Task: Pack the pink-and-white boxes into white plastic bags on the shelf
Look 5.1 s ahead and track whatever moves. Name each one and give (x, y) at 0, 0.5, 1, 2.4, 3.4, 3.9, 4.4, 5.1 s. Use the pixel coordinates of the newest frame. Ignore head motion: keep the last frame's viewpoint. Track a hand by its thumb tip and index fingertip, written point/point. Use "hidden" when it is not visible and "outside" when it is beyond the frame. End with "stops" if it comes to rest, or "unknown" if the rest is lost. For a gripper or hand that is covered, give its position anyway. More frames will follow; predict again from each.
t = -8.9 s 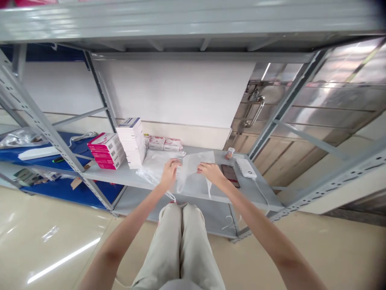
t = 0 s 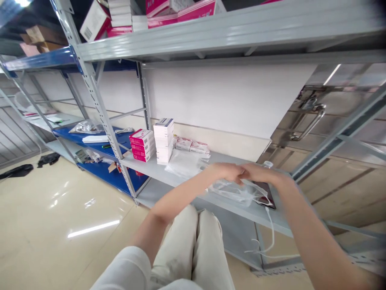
white plastic bag: (232, 191) (230, 189) (230, 189) (230, 189) (230, 189) (234, 179) (234, 174) (233, 174)
pair of pink-and-white boxes: (142, 138) (140, 140) (140, 141) (232, 177) (230, 180) (229, 177) (229, 172) (229, 172)
left hand: (241, 185)/(237, 179) (151, 145)/(151, 138) (143, 146)/(145, 139) unknown

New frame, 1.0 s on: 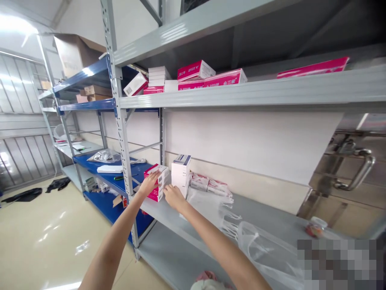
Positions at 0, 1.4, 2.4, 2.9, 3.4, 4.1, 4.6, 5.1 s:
white plastic bag: (268, 254) (268, 254) (268, 254) (288, 253) (281, 240) (281, 240) (285, 241) (292, 255)
pair of pink-and-white boxes: (157, 177) (291, 254) (277, 249) (274, 242) (269, 232) (269, 232) (272, 238) (265, 241)
right hand: (166, 194)/(164, 192) (321, 278)/(288, 236) (292, 266)/(279, 243) (287, 261)/(275, 239) (282, 249)/(273, 231) (276, 243)/(271, 232) (348, 281)/(340, 282) (283, 252)/(269, 249)

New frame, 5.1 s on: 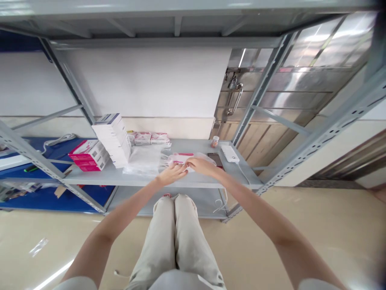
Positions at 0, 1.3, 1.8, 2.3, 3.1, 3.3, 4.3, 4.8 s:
white plastic bag: (190, 162) (182, 159) (185, 155) (188, 157) (188, 164) (188, 164) (190, 168) (191, 168)
pair of pink-and-white boxes: (182, 162) (178, 159) (186, 162) (186, 162) (189, 169) (190, 170) (194, 173) (195, 174)
pile of white plastic bags: (144, 161) (144, 161) (144, 161) (144, 161) (145, 166) hidden hidden (150, 166)
left hand: (179, 171)/(184, 168) (173, 169)/(177, 168) (164, 147)/(168, 152) (169, 145)/(175, 148) (163, 160)/(158, 154) unknown
right hand: (191, 163)/(185, 165) (186, 166)/(181, 154) (196, 152)/(199, 150) (207, 142)/(207, 146) (193, 150)/(191, 157) (197, 150)/(194, 156) (203, 153)/(200, 159) (202, 153)/(199, 159)

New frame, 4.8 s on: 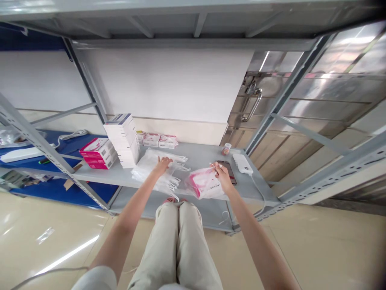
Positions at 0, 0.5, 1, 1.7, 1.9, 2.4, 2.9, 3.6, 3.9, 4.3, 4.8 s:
white plastic bag: (205, 181) (204, 182) (204, 183) (202, 180) (201, 181) (197, 175) (195, 176) (197, 179) (197, 178) (196, 178) (196, 181)
pair of pink-and-white boxes: (205, 184) (204, 184) (204, 185) (202, 183) (201, 183) (199, 182) stops
pile of white plastic bags: (157, 171) (160, 169) (159, 167) (156, 164) (153, 162) stops
left hand: (167, 166)/(172, 164) (166, 155)/(168, 156) (171, 159)/(171, 151) (171, 182)/(176, 171) (169, 175)/(176, 169) (197, 157)/(200, 149) (199, 162)/(196, 161) (194, 171)/(196, 172) (194, 167)/(195, 171) (194, 168)/(196, 170) (176, 175)/(180, 177)
right hand: (214, 163)/(210, 168) (217, 164)/(212, 170) (213, 164)/(209, 171) (209, 161)/(205, 168) (206, 161)/(203, 169) (202, 152)/(199, 160) (201, 157)/(197, 162) (200, 164)/(199, 171) unknown

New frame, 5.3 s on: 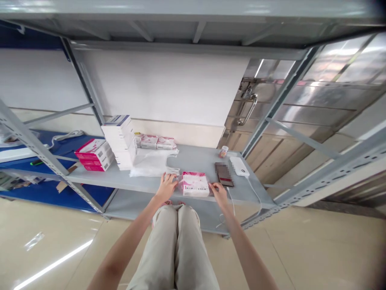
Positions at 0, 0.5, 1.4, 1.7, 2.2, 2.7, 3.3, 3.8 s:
white plastic bag: (194, 184) (196, 184) (189, 149) (186, 148) (181, 145) stops
pair of pink-and-white boxes: (195, 184) (196, 186) (189, 150) (186, 149) (181, 146) stops
white plastic bag: hidden hidden hidden hidden hidden (158, 171) (173, 171) (187, 180)
left hand: (175, 185)/(177, 184) (193, 199)/(195, 173) (185, 155)/(190, 141) (181, 152)/(184, 141) (169, 161)/(168, 151) (162, 164)/(164, 161) (179, 156)/(186, 149) (185, 209)/(190, 212)
right hand: (210, 183)/(211, 188) (198, 198)/(190, 170) (190, 154)/(186, 139) (184, 151)/(180, 141) (184, 150)/(189, 138) (186, 151)/(194, 145) (190, 157)/(184, 156) (214, 190)/(202, 186)

